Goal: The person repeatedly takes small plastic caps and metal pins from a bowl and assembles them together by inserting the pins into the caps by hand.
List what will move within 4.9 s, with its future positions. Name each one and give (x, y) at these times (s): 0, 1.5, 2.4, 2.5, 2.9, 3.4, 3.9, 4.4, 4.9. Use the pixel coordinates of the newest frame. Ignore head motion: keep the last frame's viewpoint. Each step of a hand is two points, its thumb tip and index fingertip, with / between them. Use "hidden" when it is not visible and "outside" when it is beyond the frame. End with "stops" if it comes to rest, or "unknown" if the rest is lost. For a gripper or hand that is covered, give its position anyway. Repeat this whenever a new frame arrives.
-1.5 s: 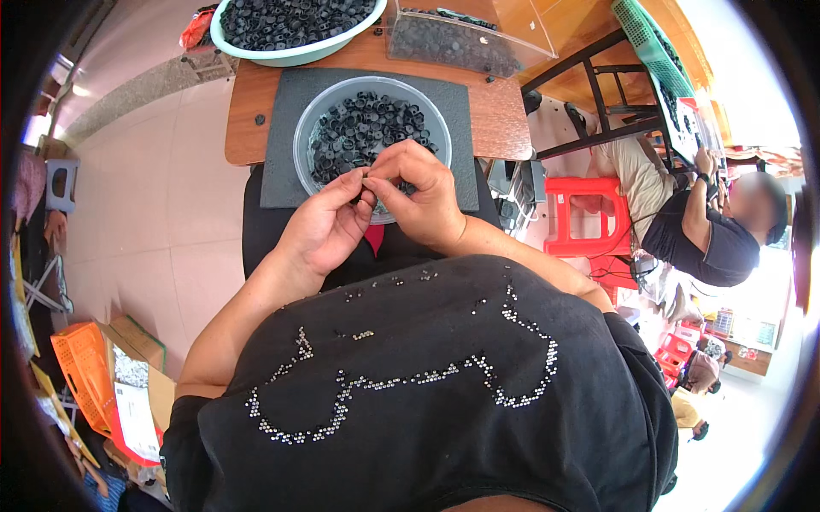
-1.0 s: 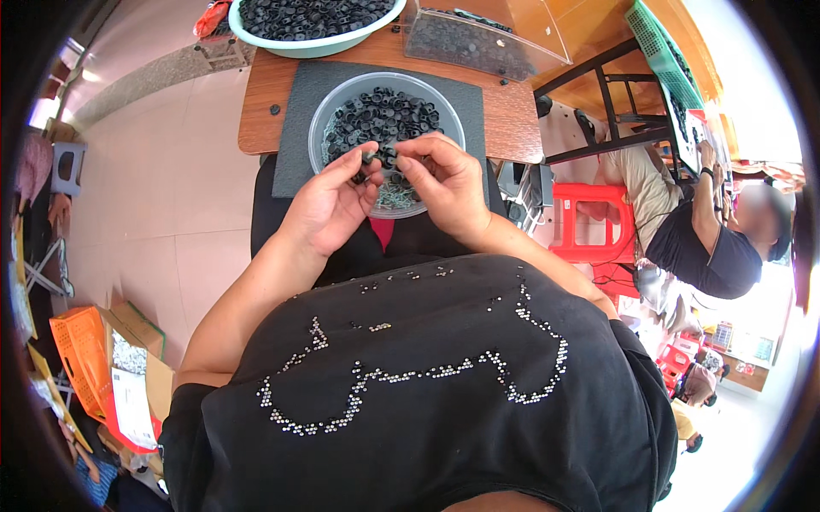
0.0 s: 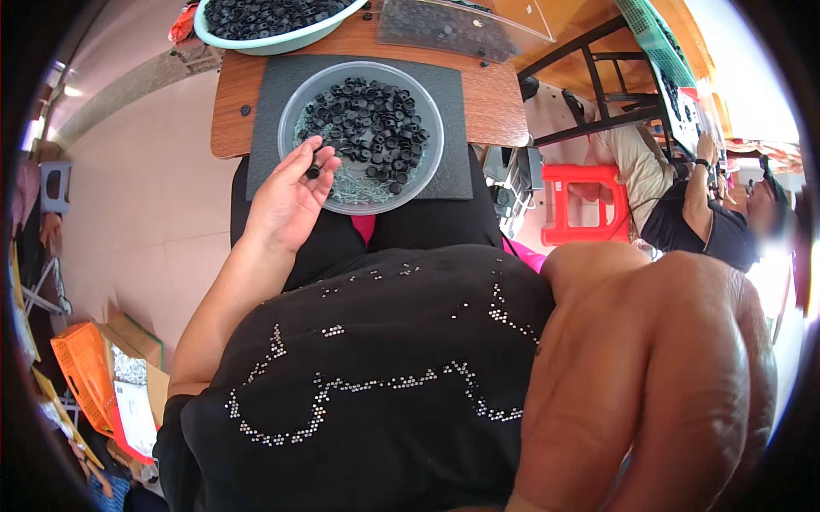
black round plastic cap: (313, 172) (351, 186) (346, 146) (349, 146) (363, 152) (368, 158) (370, 165) (365, 163) (364, 161)
small black plastic insert: (318, 150) (360, 159) (394, 141) (395, 145) (378, 159) (377, 160) (378, 166) (374, 166) (385, 161)
left hand: (307, 142)/(323, 137) (353, 154)/(378, 139) (340, 146)/(356, 132) (344, 146)/(360, 134) (357, 151)/(369, 139) (360, 157)/(375, 145) (365, 162)/(379, 152) (356, 155)/(375, 148) (354, 158)/(370, 144)
right hand: (625, 411)/(605, 393) (372, 163)/(368, 146) (396, 151)/(403, 132) (396, 153)/(400, 134) (381, 162)/(384, 149) (383, 164)/(383, 150) (387, 170)/(384, 153) (388, 169)/(380, 150) (400, 166)/(396, 148)

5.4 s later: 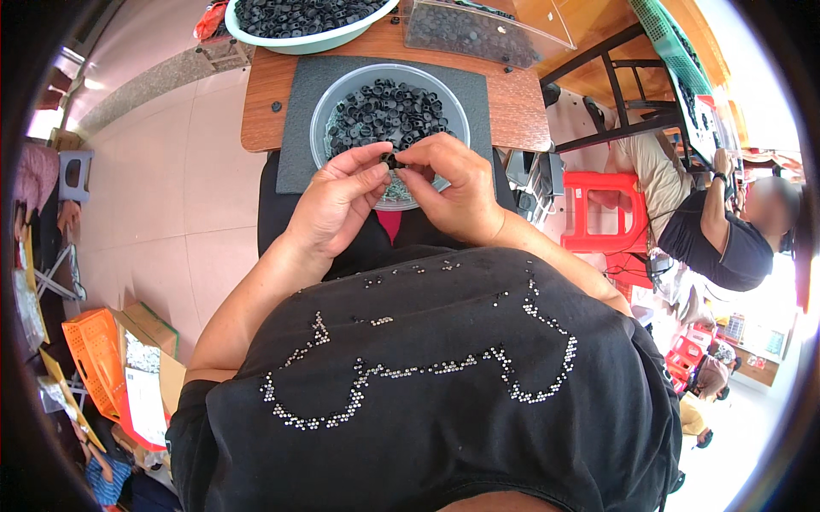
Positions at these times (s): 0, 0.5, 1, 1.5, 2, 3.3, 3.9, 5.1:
left hand: (382, 163)/(390, 144) (379, 159)/(391, 143) (379, 157)/(393, 145) (373, 151)/(394, 148) (381, 153)/(398, 146) (389, 165)/(397, 139) (381, 165)/(400, 153) (353, 160)/(360, 136)
right hand: (411, 171)/(410, 156) (411, 171)/(413, 154) (411, 171)/(412, 160) (415, 170)/(419, 156) (409, 169)/(411, 157) (411, 163)/(409, 151) (397, 174)/(395, 150) outside

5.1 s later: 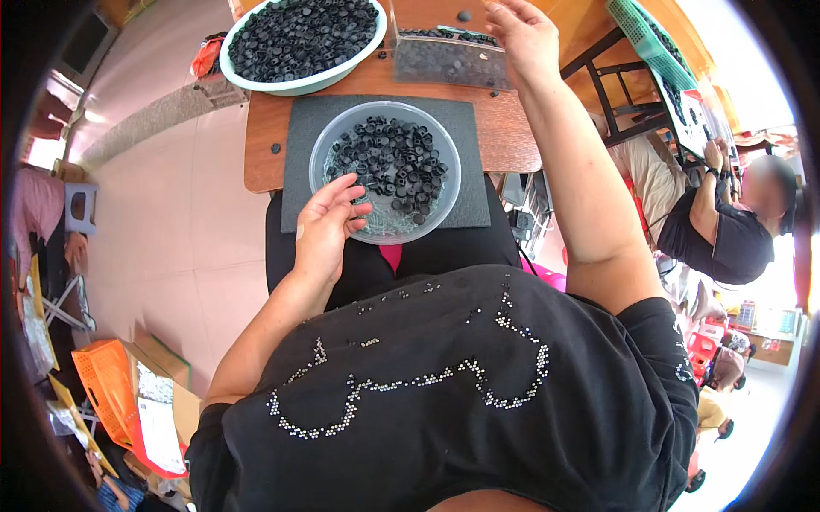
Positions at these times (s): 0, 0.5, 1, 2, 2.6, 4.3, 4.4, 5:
left hand: (352, 197)/(356, 174) (348, 194)/(357, 179) (347, 194)/(358, 178) (377, 195)/(376, 186) (345, 181)/(350, 171) (385, 200)/(394, 205) (385, 200)/(394, 205) (387, 205)/(397, 210)
right hand: (498, 1)/outside (457, 87)/(452, 85) (406, 159)/(406, 156) (415, 168)/(414, 162) (414, 145)/(413, 144) (395, 194)/(394, 193) stops

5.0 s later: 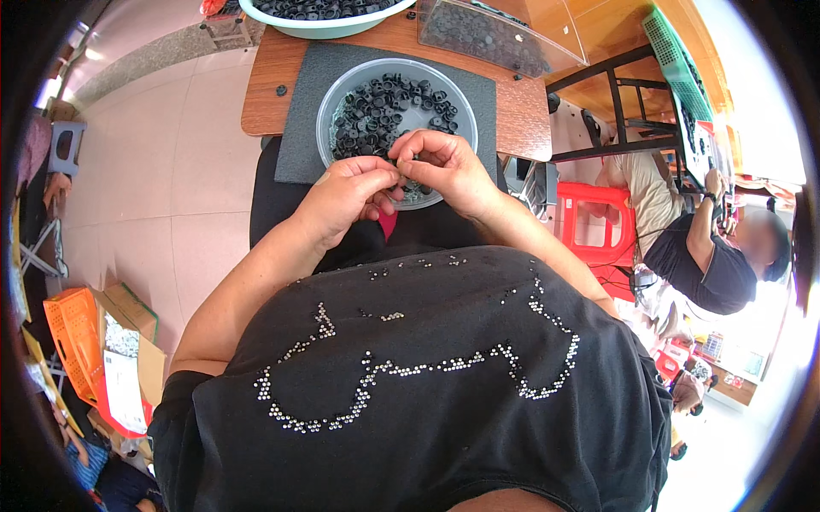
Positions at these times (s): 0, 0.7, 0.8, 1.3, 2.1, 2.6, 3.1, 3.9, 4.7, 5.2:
black round plastic cap: hidden hidden hidden hidden hidden hidden hidden hidden (377, 181) (388, 164)
small black plastic insert: hidden hidden hidden hidden (386, 140) (383, 145) (388, 151) (390, 154) (391, 155) (420, 142)
thin metal pin: (396, 164) (405, 145) (396, 155) (408, 152) (402, 150) (398, 148) (392, 153) (392, 155) hidden hidden
left hand: (396, 166)/(405, 173) (384, 150)/(389, 148) (393, 159)/(400, 158) (369, 143)/(374, 136) (366, 145)/(375, 136) (375, 141)/(387, 135) (379, 143)/(392, 143) (383, 147)/(395, 146) (380, 143)/(400, 150) (384, 151)/(399, 146)
right hand: (408, 160)/(408, 160) (413, 145)/(415, 146) (404, 152)/(406, 152) (417, 136)/(415, 136) (404, 145)/(399, 133) (407, 152)/(404, 141) (407, 152)/(406, 148) (401, 156)/(401, 152) (402, 160)/(401, 145) (422, 147)/(427, 135)

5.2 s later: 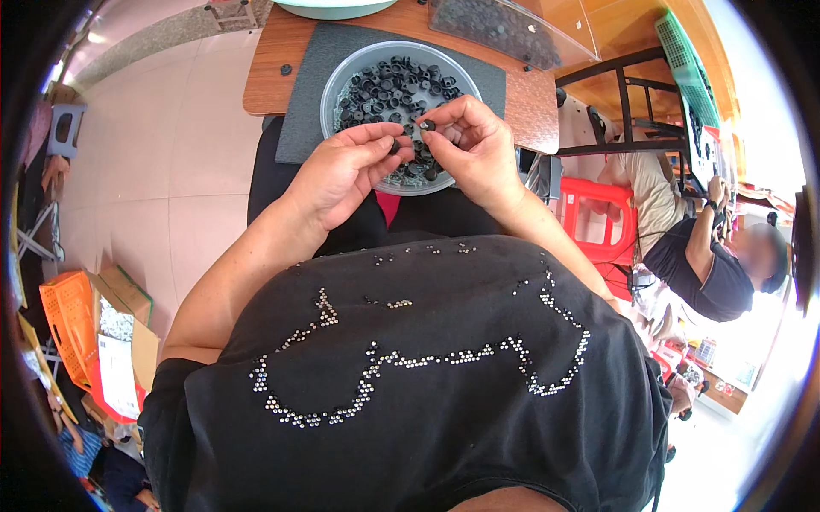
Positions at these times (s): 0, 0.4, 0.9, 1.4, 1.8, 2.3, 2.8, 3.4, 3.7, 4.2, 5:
black round plastic cap: (393, 147) (386, 137) (395, 137) (398, 138) (398, 136) (397, 134) (400, 135) (404, 135) stops
small black plastic insert: (428, 125) (408, 133) (401, 140) (405, 139) (413, 137) (409, 136) (410, 135) (415, 139) stops
right hand: (430, 131)/(436, 119) (418, 144)/(422, 128) (411, 147)/(412, 132) (416, 145)/(411, 127) (421, 143)/(419, 126) (416, 143)/(415, 126) (418, 142)/(416, 124) (427, 146)/(429, 131) stops

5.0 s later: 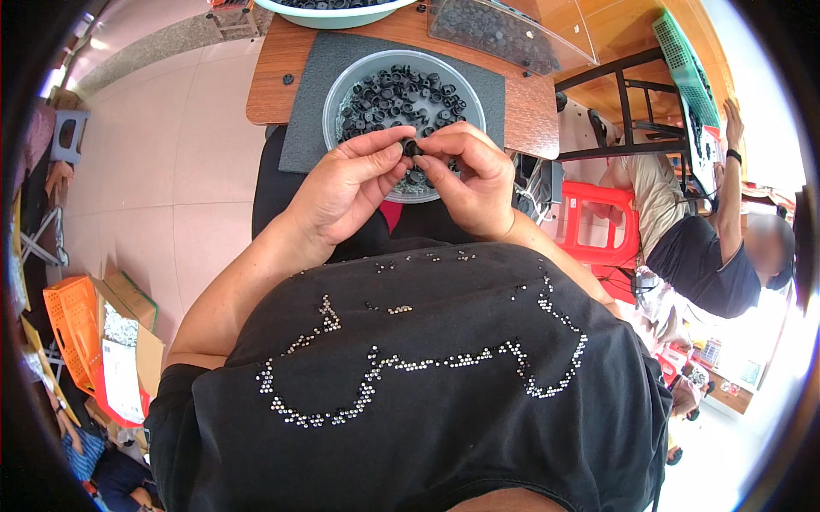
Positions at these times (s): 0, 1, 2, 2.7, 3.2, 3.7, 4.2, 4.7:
black round plastic cap: hidden hidden hidden hidden (394, 135) (379, 129) stops
left hand: (396, 141)/(413, 129) (412, 156)/(423, 135) (406, 162)/(414, 123) (369, 132)/(383, 114) (389, 142)/(400, 135) (375, 129)/(379, 123) (374, 128)/(378, 121) (367, 125)/(376, 120)
right hand: (424, 156)/(429, 143) (424, 157)/(432, 142) (415, 154)/(413, 138) (458, 71)/(456, 63) (410, 137)/(413, 126) (421, 121)/(417, 115) (414, 134)/(407, 127) (422, 133)/(421, 130)

